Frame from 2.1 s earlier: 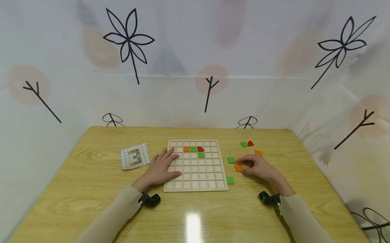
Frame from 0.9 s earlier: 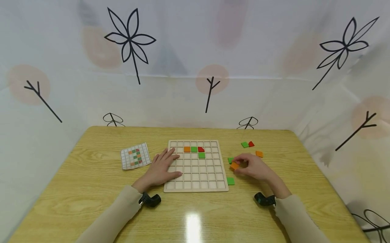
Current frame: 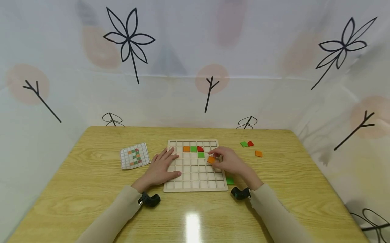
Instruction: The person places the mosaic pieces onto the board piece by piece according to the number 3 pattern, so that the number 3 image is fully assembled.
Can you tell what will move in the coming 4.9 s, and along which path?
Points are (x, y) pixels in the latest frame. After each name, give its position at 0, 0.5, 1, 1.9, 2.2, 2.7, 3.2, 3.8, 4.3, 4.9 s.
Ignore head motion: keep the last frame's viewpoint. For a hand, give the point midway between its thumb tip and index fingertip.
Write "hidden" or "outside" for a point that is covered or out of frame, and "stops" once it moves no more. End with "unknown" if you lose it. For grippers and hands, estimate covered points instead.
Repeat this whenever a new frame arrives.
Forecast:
orange square tile: (211, 159) (204, 162) stops
right hand: (215, 162) (208, 164) (208, 164) (207, 163) (207, 163) (207, 163) (213, 159) (230, 167) (234, 176) (234, 178)

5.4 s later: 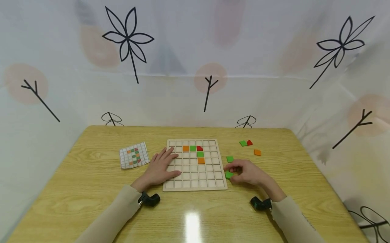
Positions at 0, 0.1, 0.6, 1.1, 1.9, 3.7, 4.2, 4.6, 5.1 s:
green square tile: (229, 175) (229, 175) (229, 173) (229, 172) (213, 163) (194, 161) stops
right hand: (233, 176) (233, 176) (234, 174) (233, 173) (217, 165) (198, 162) stops

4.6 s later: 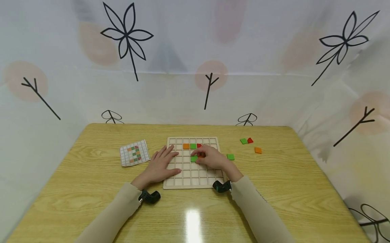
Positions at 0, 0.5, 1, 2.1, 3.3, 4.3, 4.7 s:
green square tile: (230, 157) (230, 157) (230, 157) (230, 157) (231, 159) (228, 158) (219, 162)
right hand: (198, 159) (199, 158) (206, 153) (252, 149) (237, 160) (233, 159) (224, 163)

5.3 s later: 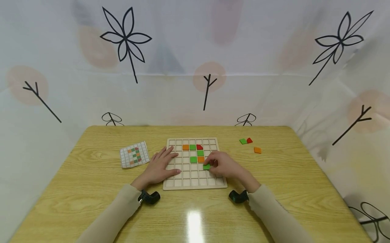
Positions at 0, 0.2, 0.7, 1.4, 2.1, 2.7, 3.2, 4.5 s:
right hand: (213, 168) (211, 169) (210, 169) (209, 168) (209, 168) (208, 167) (213, 160) (263, 145)

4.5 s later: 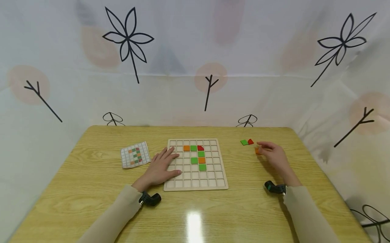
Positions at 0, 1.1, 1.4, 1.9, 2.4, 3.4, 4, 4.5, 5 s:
red quarter-circle tile: (250, 142) (251, 144) (252, 145) (252, 144) (255, 143) (246, 144) (226, 156) (210, 169) (206, 176)
right hand: (264, 146) (257, 144) (257, 145) (257, 145) (260, 142) (251, 145) (231, 158) (214, 172) (212, 178)

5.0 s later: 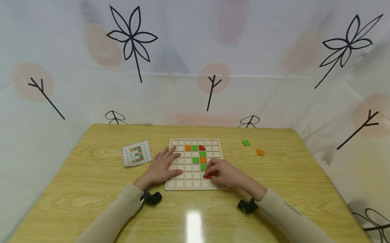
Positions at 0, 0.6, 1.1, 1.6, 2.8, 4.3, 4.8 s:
right hand: (213, 179) (211, 177) (211, 176) (210, 176) (210, 175) (251, 143) (253, 143)

